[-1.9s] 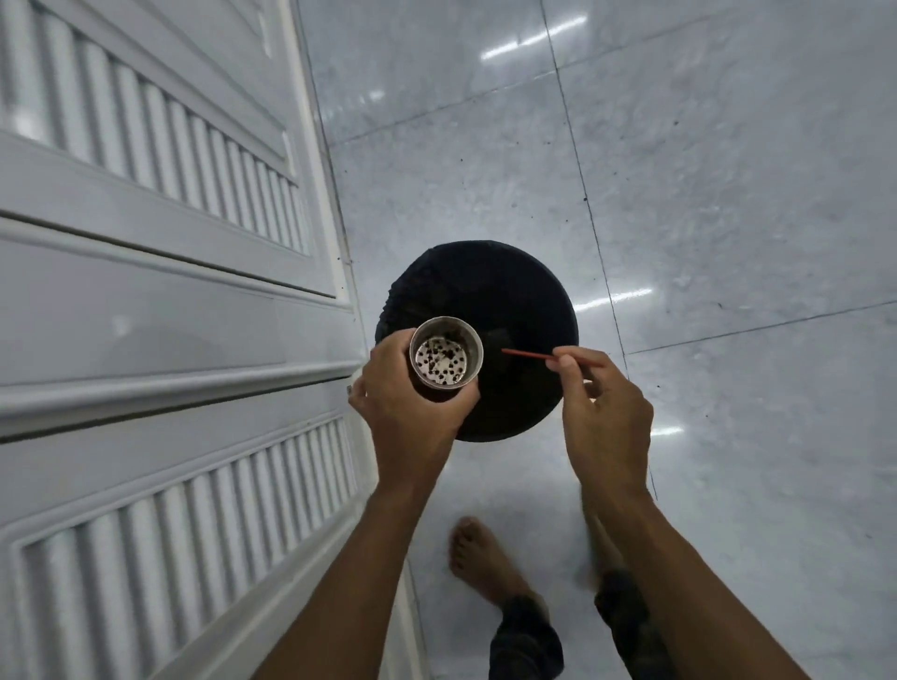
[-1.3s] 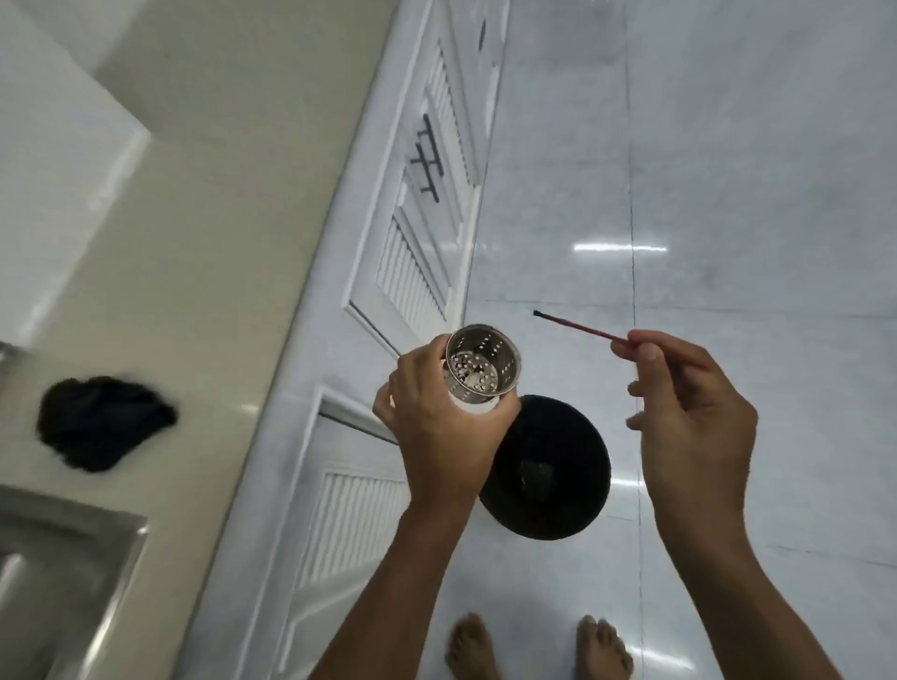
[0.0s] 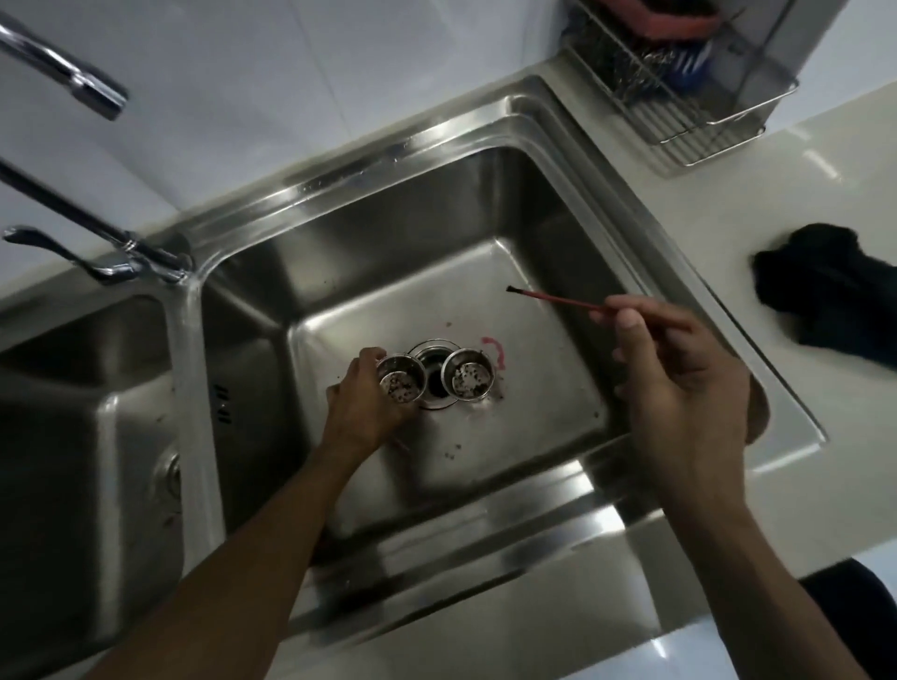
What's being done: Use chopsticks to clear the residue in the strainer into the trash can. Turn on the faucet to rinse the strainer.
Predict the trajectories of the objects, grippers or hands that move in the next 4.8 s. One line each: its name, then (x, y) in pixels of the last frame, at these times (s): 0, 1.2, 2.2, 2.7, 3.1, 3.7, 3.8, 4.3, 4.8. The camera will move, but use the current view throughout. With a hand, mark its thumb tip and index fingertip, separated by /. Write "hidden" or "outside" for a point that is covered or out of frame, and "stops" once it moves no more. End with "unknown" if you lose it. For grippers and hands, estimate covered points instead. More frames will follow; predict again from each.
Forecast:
perforated metal sink strainer: (468, 374) (468, 374) (468, 374) (468, 374) (468, 374) (468, 374) (468, 374) (453, 370) (411, 320)
red chopstick: (582, 304) (798, 30) (727, 107) hidden hidden hidden hidden hidden hidden
left hand: (419, 402)/(384, 356) (748, 139)/(644, 98) (693, 181)/(597, 142) (319, 252)/(240, 217) (92, 287)/outside (81, 251)/(19, 202) (95, 273)/(41, 233) (271, 386)/(247, 352) (285, 392)/(252, 358)
right hand: (635, 317)/(617, 300) (856, 31)/(830, 16) (685, 152)/(732, 61) (338, 215)/(352, 121) (115, 271)/(89, 259) (118, 265)/(97, 241) (172, 263)/(178, 247) (454, 402)/(444, 346) (401, 350)/(413, 299)

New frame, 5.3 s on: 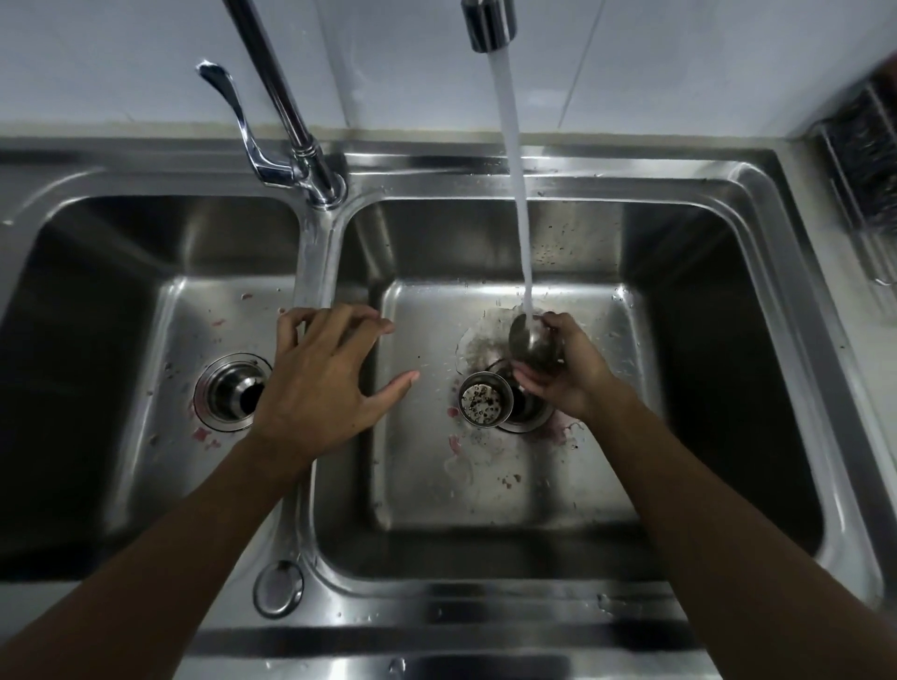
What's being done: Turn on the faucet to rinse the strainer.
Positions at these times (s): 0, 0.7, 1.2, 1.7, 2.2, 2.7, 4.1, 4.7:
perforated metal sink strainer: (533, 339) (517, 337) (533, 316) (547, 333) (612, 329) (531, 353) (554, 341) (551, 305)
right hand: (537, 321)/(522, 333) (495, 361)/(528, 304) (509, 338)/(548, 283) (516, 350)/(557, 299) (619, 304)/(610, 326) (505, 371)/(543, 317) (528, 346)/(571, 319) (517, 320)/(565, 265)

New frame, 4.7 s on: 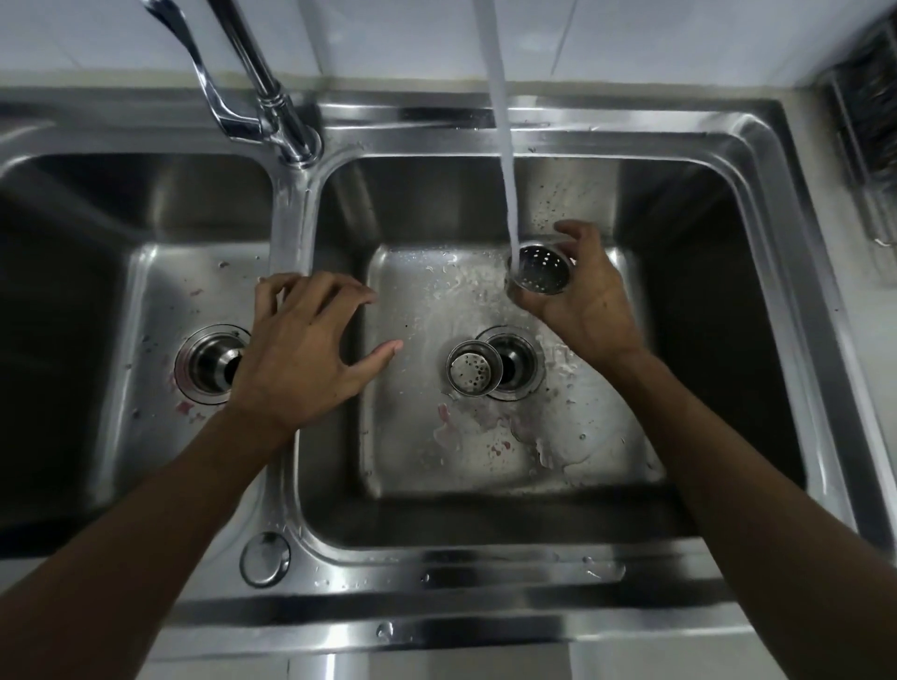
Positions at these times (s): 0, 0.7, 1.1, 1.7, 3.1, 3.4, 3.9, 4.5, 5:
perforated metal sink strainer: (474, 369) (474, 369) (474, 369) (506, 328) (514, 327) (458, 395) (452, 423) (444, 405) (452, 407)
perforated metal sink strainer: (540, 269) (565, 362) (536, 423) (548, 423) stops
left hand: (394, 342)/(367, 295) (395, 344)/(367, 296) (395, 345)/(367, 296) (394, 345)/(368, 288) (396, 345)/(369, 289) (397, 344)/(371, 291) (395, 345)/(369, 291) (397, 346)/(371, 289) (390, 333)/(361, 269)
right hand: (505, 287)/(556, 227) (541, 393)/(569, 332) (528, 470)/(532, 389) (486, 350)/(523, 305) (490, 347)/(534, 297) (445, 428)/(463, 357) (438, 400)/(446, 419) (432, 445)/(454, 374) (405, 385)/(442, 311)

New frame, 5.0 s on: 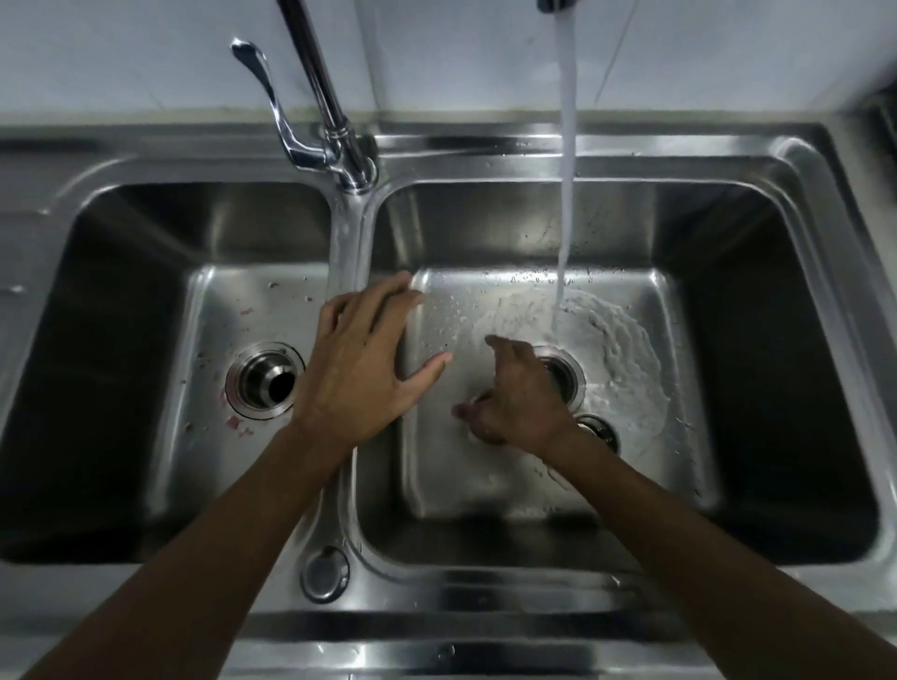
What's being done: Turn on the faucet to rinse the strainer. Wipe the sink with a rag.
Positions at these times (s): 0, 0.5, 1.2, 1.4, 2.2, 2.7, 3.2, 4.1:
chrome faucet lever: (275, 107) (274, 104) (289, 133) stops
black rag: hidden hidden hidden hidden outside outside (785, 462) (420, 382)
left hand: (447, 355)/(418, 294) (256, 106)/(209, 11) (271, 168)/(251, 63) (317, 213)/(272, 117) (536, 468)/(535, 387) (554, 489)/(558, 417) outside (397, 393)/(359, 331)
right hand: (453, 407)/(488, 335) (354, 174)/(350, 152) (345, 203)/(339, 184) (409, 236)/(401, 200) (624, 478)/(606, 413) (625, 495)/(603, 423) outside (436, 395)/(425, 361)

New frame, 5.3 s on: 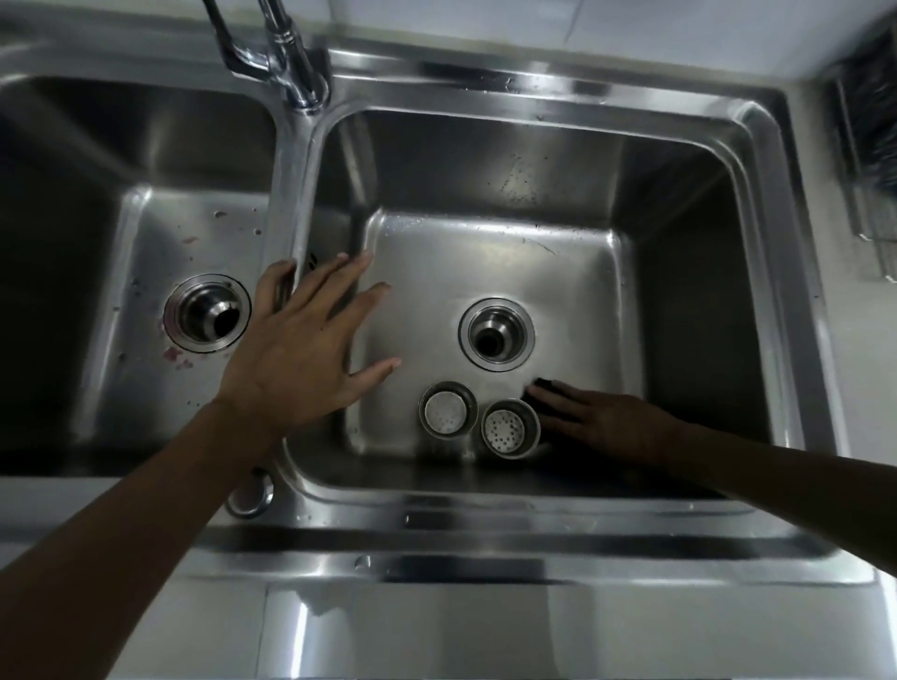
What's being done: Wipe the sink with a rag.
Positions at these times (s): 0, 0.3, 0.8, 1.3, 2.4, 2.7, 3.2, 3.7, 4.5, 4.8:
perforated metal sink strainer: (447, 409) (447, 409) (376, 377) (388, 355) stops
perforated metal sink strainer: (510, 428) (503, 422) (420, 414) (395, 410) stops
black rag: (558, 414) (559, 429) (474, 422) (518, 426) (585, 447) (526, 465) (32, 387) outside outside outside
left hand: (392, 349)/(371, 278) (392, 348)/(371, 276) (391, 345)/(369, 276) (390, 344)/(365, 273) (390, 375)/(349, 293) (349, 403)/(301, 316) outside outside outside outside
right hand: (572, 427)/(527, 410) (574, 431)/(527, 431) (491, 439)/(451, 422) (545, 437)/(503, 425) (599, 457)/(563, 456) (524, 465)/(487, 448) (49, 385)/outside outside outside outside

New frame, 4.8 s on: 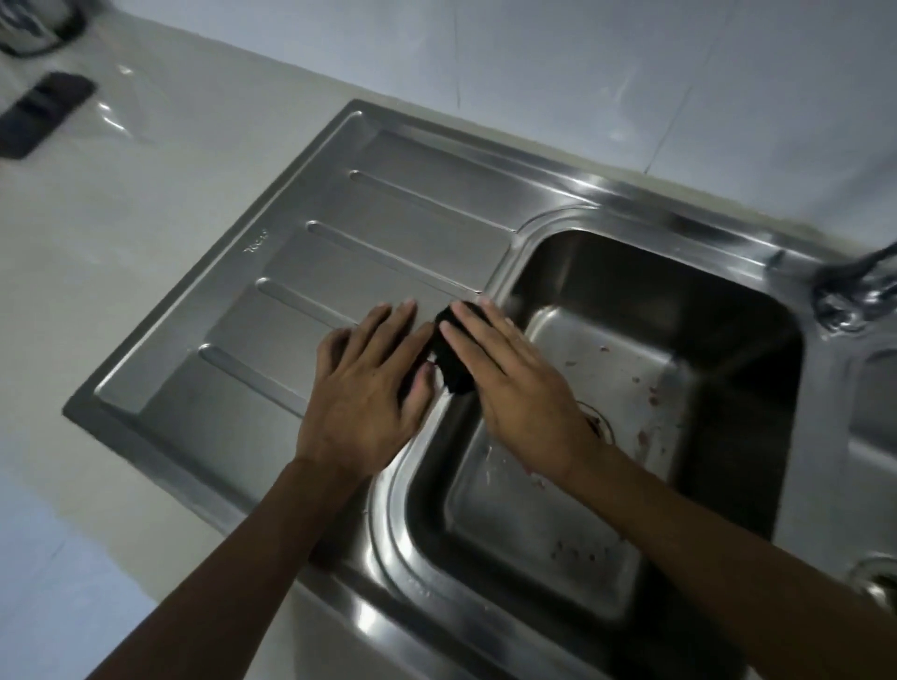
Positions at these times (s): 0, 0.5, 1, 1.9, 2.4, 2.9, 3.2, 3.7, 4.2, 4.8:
black rag: (457, 346) (605, 254) (719, 439) (514, 479) (651, 398) (535, 378) (523, 371) (631, 414) (606, 532) (510, 421)
left hand: (426, 366)/(424, 321) (468, 375)/(433, 323) (473, 376)/(433, 321) (468, 369)/(433, 318) (463, 366)/(433, 323) (460, 368)/(429, 323) (459, 369)/(428, 323) (468, 371)/(432, 328) (477, 379)/(428, 329) (474, 377)/(425, 325)
right hand: (482, 377)/(453, 321) (630, 291)/(611, 224) (756, 436)/(741, 420) (483, 516)/(470, 460) (616, 403)/(657, 381) (500, 392)/(516, 357) (513, 401)/(520, 361) (603, 443)/(632, 401) (588, 582)/(590, 509) (487, 469)/(488, 415)

